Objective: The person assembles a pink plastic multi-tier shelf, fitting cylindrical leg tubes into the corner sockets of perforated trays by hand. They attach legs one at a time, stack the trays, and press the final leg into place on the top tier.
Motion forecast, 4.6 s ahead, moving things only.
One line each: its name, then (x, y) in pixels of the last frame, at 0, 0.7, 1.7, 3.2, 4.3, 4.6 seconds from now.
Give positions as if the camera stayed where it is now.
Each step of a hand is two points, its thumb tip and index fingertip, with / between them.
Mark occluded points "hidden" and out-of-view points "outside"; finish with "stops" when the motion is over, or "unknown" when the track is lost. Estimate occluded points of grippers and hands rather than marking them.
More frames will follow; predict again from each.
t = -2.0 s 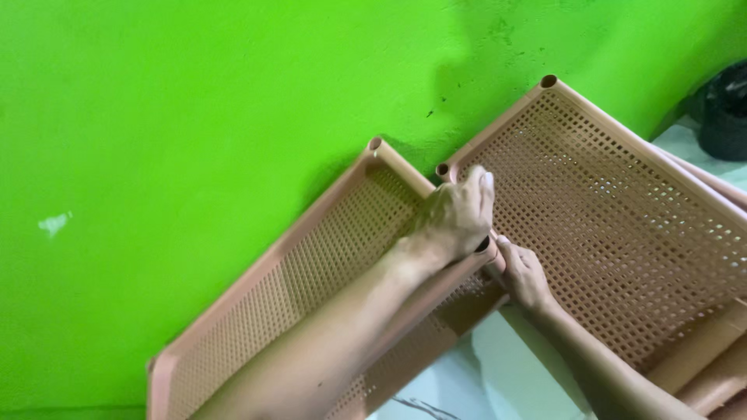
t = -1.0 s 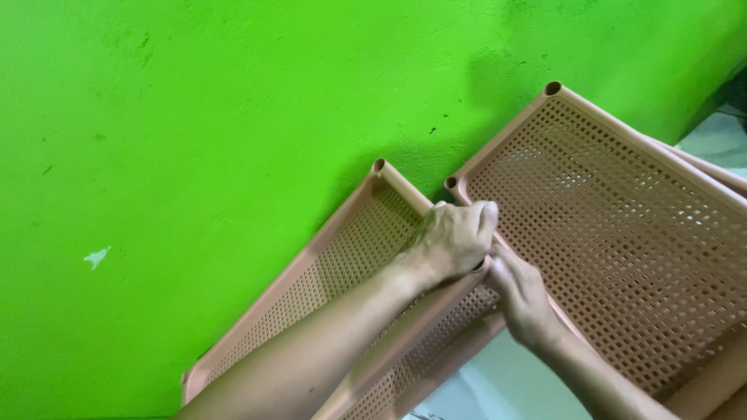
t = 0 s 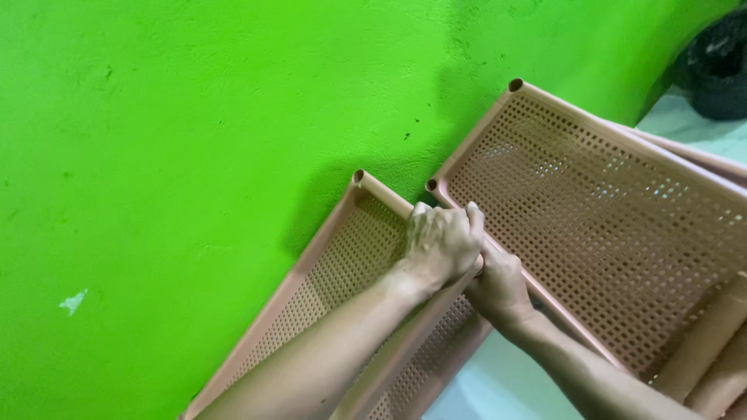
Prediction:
pink perforated shelf tray: (327, 321) (350, 326) (322, 326) (307, 335) (326, 313) (325, 313)
left hand: (470, 237)/(466, 228) (457, 134)/(466, 131) (450, 214)/(450, 229) (490, 250)/(480, 232) (443, 216)/(447, 217) (445, 220)/(444, 225)
right hand: (455, 260)/(462, 233) (466, 272)/(476, 258) (454, 266)/(451, 255) (469, 269)/(473, 242) (477, 266)/(454, 268) (479, 265)/(461, 268)

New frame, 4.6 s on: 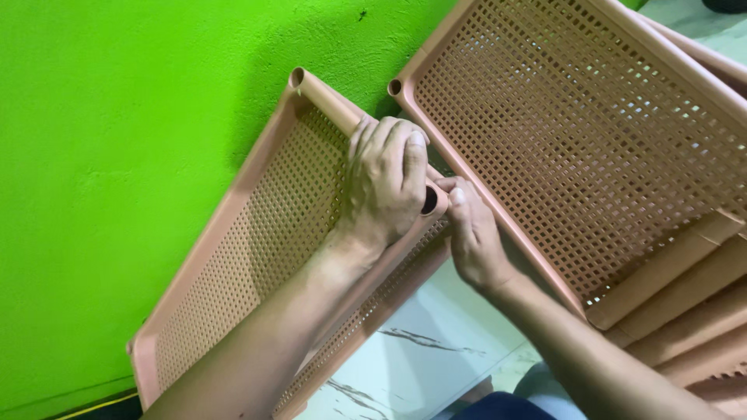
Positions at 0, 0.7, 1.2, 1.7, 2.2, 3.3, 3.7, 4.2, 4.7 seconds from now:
pink perforated shelf tray: (274, 251) (248, 299) (243, 312) (246, 299) stops
pink plastic leg tube: (663, 271) (663, 271) (660, 267) outside (17, 342) (93, 317) (94, 319) (95, 325) (101, 328)
left hand: (420, 137)/(418, 142) (416, 135)/(421, 145) (390, 153)/(393, 153) (241, 218)/(255, 218) (111, 313)/(119, 279) (134, 325)/(116, 324) (136, 331)/(115, 329) (138, 327)/(123, 329) (156, 322)/(141, 326)
right hand: (457, 190)/(435, 192) outside outside outside (104, 311)/(116, 306) (381, 352)/(369, 300) outside (86, 344)/(77, 315) (101, 348)/(79, 335)

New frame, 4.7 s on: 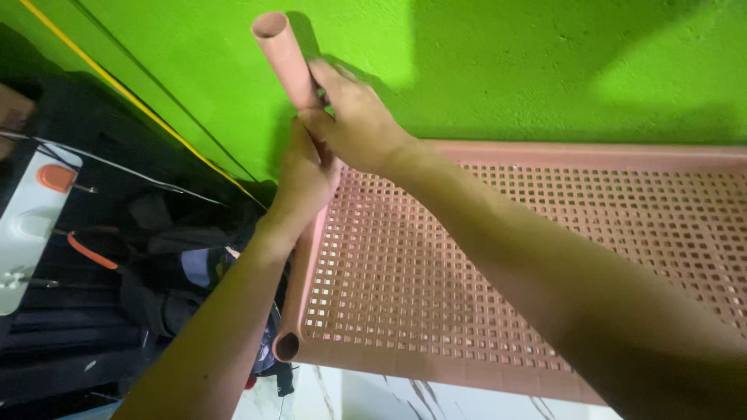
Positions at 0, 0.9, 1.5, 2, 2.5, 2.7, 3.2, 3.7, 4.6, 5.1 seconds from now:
pink plastic leg tube: (296, 84) (315, 75) (302, 73) (316, 84) (315, 73) (316, 76) (318, 81) (307, 78) (309, 76) (314, 90)
left hand: (339, 140)/(326, 128) (338, 126)/(333, 117) (338, 116)/(319, 107) (341, 120)/(331, 110) (344, 112)/(336, 104) (347, 113)/(341, 108) (352, 120)/(349, 124) (349, 88)/(335, 85) (343, 89)/(319, 83) (340, 103)/(329, 91)
right hand: (305, 115)/(306, 77) (289, 78)/(303, 34) (295, 81)/(308, 14) (282, 46)/(260, 29) (282, 33)/(258, 20) (278, 34)/(269, 32) (271, 62)/(301, 44) (255, 59)/(287, 22) (295, 30)/(271, 30) (278, 54)/(297, 22)

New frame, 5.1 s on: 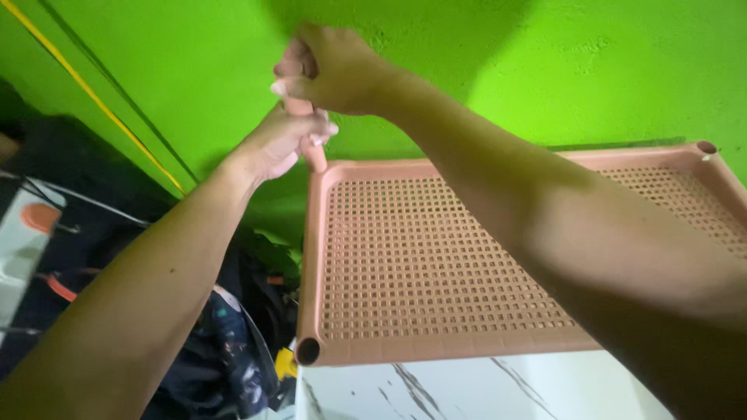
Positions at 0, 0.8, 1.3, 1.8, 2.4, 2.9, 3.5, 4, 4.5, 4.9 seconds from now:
left hand: (331, 129)/(322, 118) (304, 94)/(323, 114) (335, 132)/(323, 126) (328, 104)/(318, 97) (339, 138)/(322, 133) (333, 87)/(319, 87) (341, 127)/(327, 134) (318, 130)/(309, 116) (328, 137)/(311, 141) (340, 160)/(324, 149)
right hand: (283, 87)/(297, 62) (279, 97)/(292, 70) (287, 101)/(270, 65) (301, 95)/(294, 65) (299, 91)/(285, 81) (276, 91)/(291, 71) (296, 87)/(284, 74) (288, 98)/(296, 68) (303, 101)/(301, 99) (302, 105)/(286, 89)

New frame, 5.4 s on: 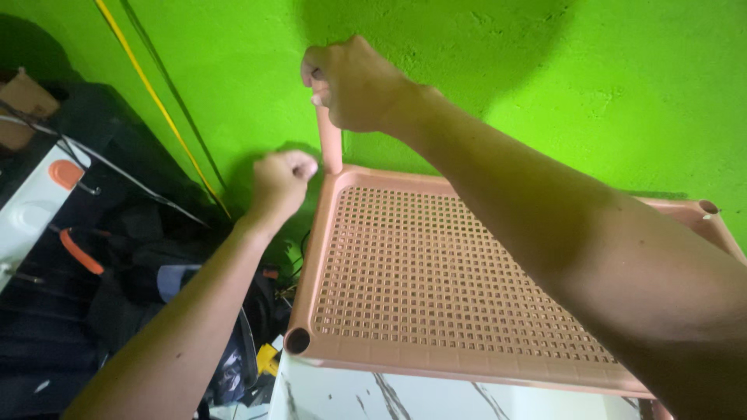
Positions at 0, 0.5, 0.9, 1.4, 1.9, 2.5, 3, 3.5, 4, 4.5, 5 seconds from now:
left hand: (302, 166)/(312, 172) (355, 114)/(353, 109) (347, 122)/(338, 132) (667, 214)/(667, 204) outside outside outside outside outside/(734, 281) outside outside
right hand: (323, 102)/(318, 89) (337, 105)/(322, 84) (408, 148)/(420, 98) outside outside outside outside outside outside outside outside

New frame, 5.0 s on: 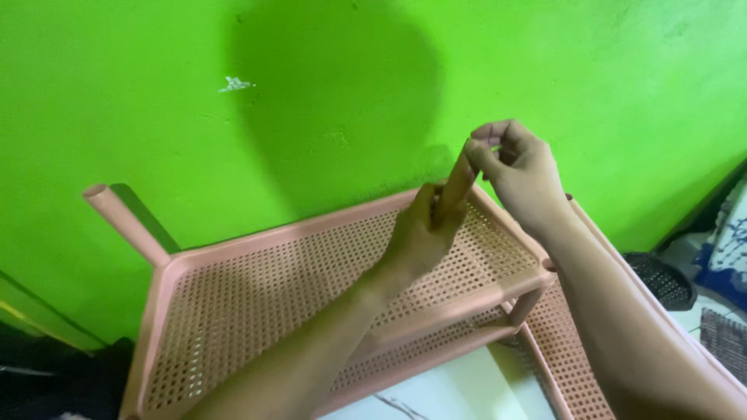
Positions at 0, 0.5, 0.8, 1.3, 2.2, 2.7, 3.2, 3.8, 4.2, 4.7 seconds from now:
pink plastic leg tube: (455, 192) (431, 184) (426, 189) (426, 163) (473, 133) (467, 140) (469, 143) (469, 140) stops
left hand: (467, 203)/(453, 193) (445, 191)/(437, 191) (438, 198)/(430, 193) (433, 176)/(424, 163) (459, 180)/(445, 165) (466, 187)/(458, 180) (464, 189)/(459, 177) (463, 178)/(456, 177) (470, 176)/(464, 172) (477, 161)/(468, 159)
right hand: (470, 146)/(472, 140) (448, 147)/(450, 132) (447, 149)/(448, 137) (433, 144)/(431, 143) (479, 115)/(483, 105) (469, 127)/(475, 117) (463, 136)/(475, 123) (459, 135)/(463, 106) (465, 120)/(476, 111) (477, 115)/(465, 92)

